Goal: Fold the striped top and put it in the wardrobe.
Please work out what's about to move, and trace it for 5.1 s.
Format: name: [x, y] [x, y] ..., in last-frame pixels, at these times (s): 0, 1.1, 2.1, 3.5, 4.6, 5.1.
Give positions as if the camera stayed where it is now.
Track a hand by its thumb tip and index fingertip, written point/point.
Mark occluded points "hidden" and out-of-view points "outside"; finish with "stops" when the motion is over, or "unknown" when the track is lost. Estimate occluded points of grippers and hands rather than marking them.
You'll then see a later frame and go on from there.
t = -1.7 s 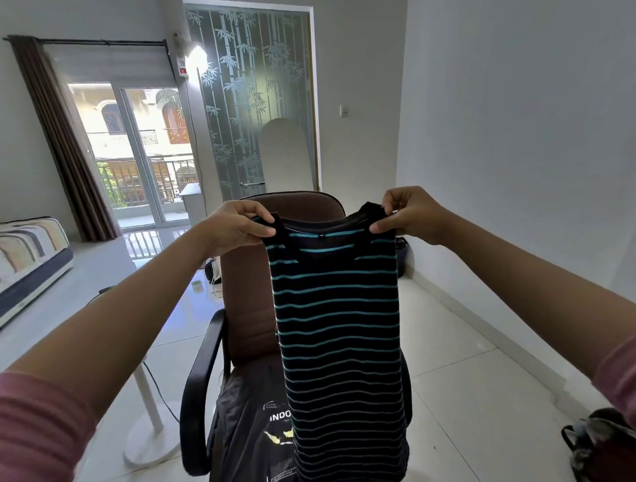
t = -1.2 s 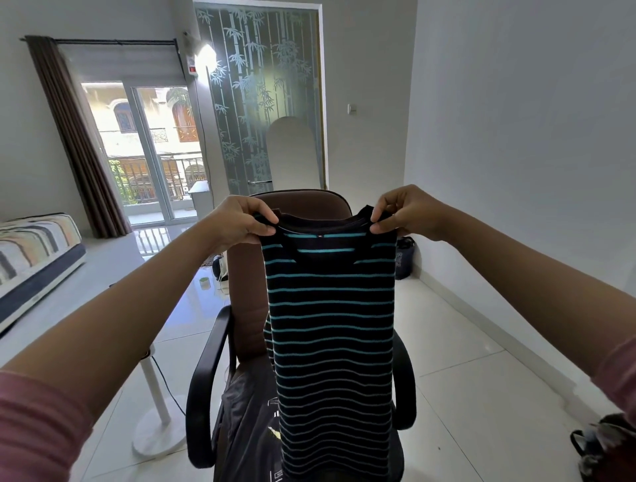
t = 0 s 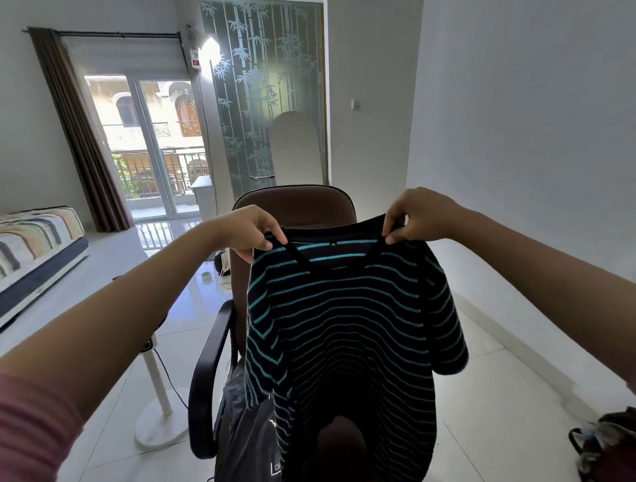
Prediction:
black top with teal stripes: [348, 333] [332, 321] [347, 344] [349, 344] [325, 298] [300, 248]
left hand: [269, 245]/[285, 245] [265, 221]/[273, 213] [287, 227]/[282, 217] [285, 235]/[296, 218] [286, 221]/[293, 210] [274, 200]/[279, 189]
right hand: [386, 242]/[381, 237] [387, 231]/[393, 227] [403, 236]/[433, 221] [395, 229]/[397, 219] [359, 215]/[352, 206] [334, 198]/[326, 189]

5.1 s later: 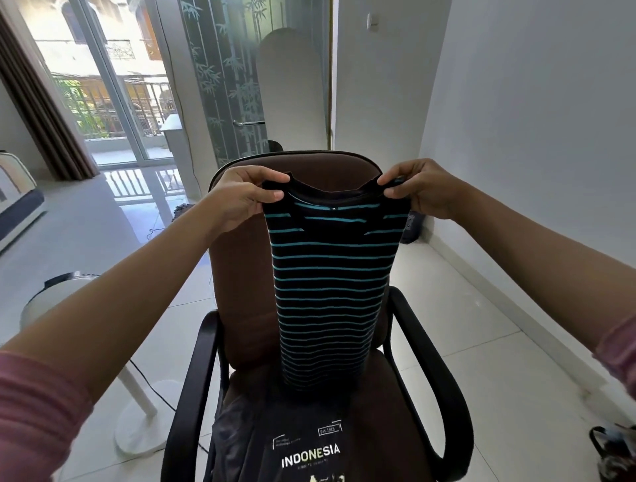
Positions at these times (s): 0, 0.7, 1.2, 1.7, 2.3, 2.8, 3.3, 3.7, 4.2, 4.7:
black top with teal stripes: [330, 293] [355, 430] outside outside outside outside stops
left hand: [280, 200]/[290, 184] [307, 387]/[322, 369] outside outside [284, 436]/[281, 421] [279, 425]/[271, 414] [280, 452]/[267, 452] [288, 434]/[281, 427] [277, 433]/[275, 427] [288, 465]/[287, 456]
right hand: [387, 197]/[380, 187] [403, 368]/[399, 364] outside outside [366, 422]/[362, 411] [363, 412]/[365, 403] [359, 438]/[372, 429] [359, 431]/[364, 422] [357, 419]/[361, 413] [362, 463]/[363, 456]

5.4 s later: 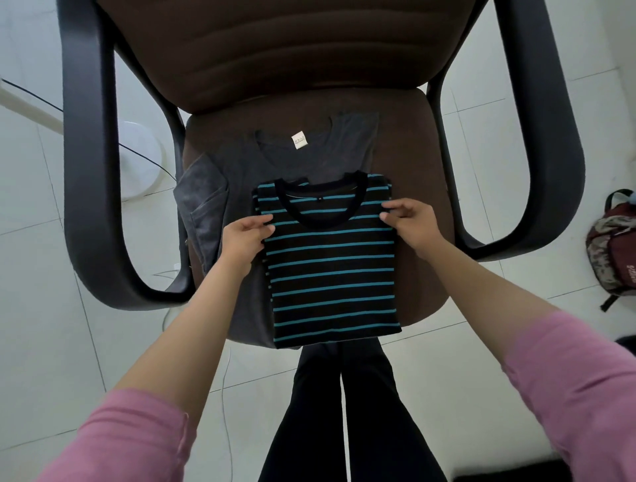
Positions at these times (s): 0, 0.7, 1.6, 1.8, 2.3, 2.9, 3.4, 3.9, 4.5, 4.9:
left hand: [274, 228]/[273, 217] [269, 206]/[265, 194] [272, 218]/[273, 209] [279, 257]/[281, 247] [288, 301]/[290, 291] [283, 334]/[285, 327] [286, 349]/[282, 341] [275, 336]/[275, 324] [314, 241]/[295, 214] [294, 236]/[276, 218]
right hand: [380, 216]/[382, 207] [378, 191]/[376, 185] [376, 209]/[378, 206] [373, 251]/[374, 247] [378, 293]/[380, 287] [384, 323]/[388, 308] [394, 323]/[393, 310] [390, 308]/[394, 294] [356, 223]/[372, 193] [355, 219]/[370, 194]

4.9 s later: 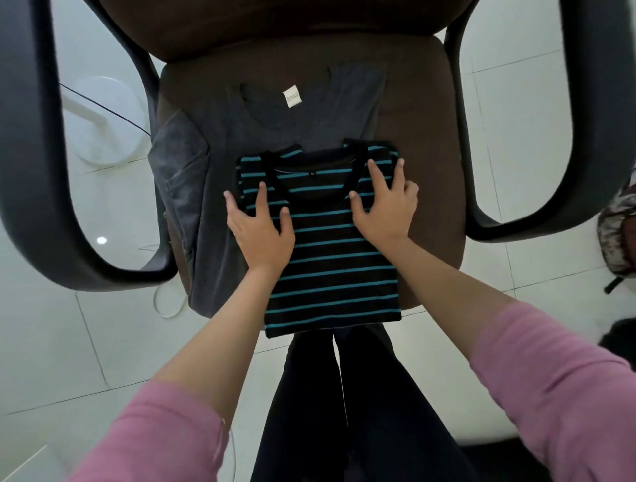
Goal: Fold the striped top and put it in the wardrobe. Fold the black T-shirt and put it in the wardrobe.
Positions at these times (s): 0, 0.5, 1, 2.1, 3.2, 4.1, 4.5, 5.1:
black top with teal stripes: [326, 238] [325, 243] [315, 283] hidden hidden hidden hidden hidden
left hand: [285, 209]/[264, 188] [270, 197]/[268, 180] [244, 236]/[249, 205] unknown
right hand: [355, 190]/[373, 162] [361, 184]/[362, 165] [386, 212]/[393, 187] unknown

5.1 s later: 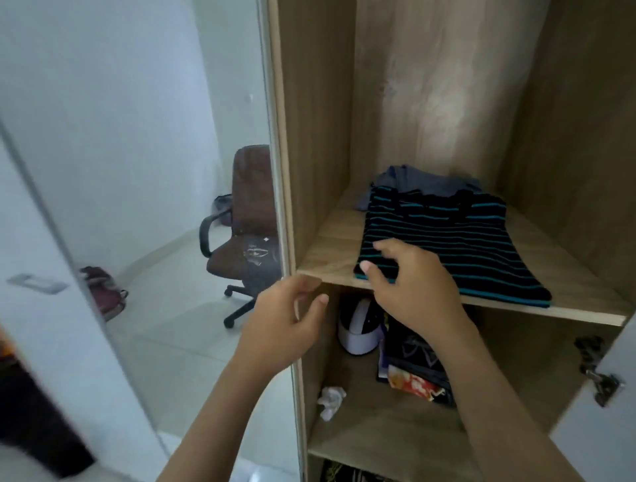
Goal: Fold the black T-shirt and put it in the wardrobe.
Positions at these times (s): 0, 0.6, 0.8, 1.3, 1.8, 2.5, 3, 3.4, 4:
left hand: [326, 295]/[324, 282] outside unknown
right hand: [362, 258]/[373, 237] outside unknown

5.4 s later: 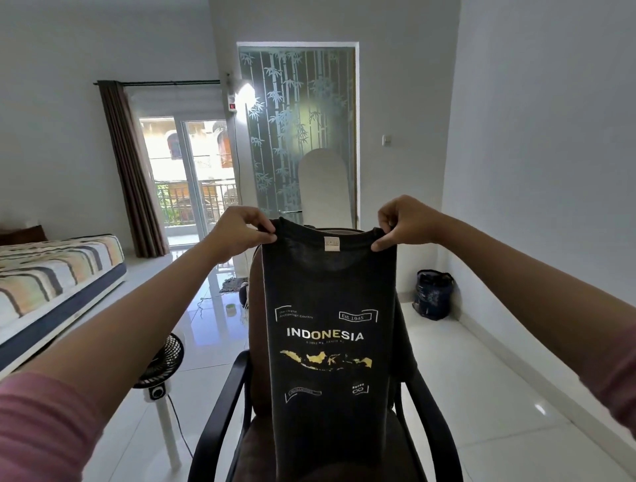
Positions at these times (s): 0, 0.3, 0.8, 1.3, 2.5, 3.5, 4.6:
black Indonesia print T-shirt: [328, 356] [322, 367] [318, 358] [315, 341] [336, 380] [299, 382] [312, 308]
left hand: [271, 242]/[271, 234] [266, 243]/[268, 233] [262, 247]/[268, 238] [266, 242]/[270, 232] [276, 263]/[271, 252] [255, 259]/[263, 249] [275, 246]/[286, 238]
right hand: [374, 248]/[391, 236] [363, 245]/[371, 229] [357, 243]/[359, 231] [359, 240]/[363, 227] [376, 251]/[368, 246] [353, 251]/[342, 248] [340, 244]/[334, 239]

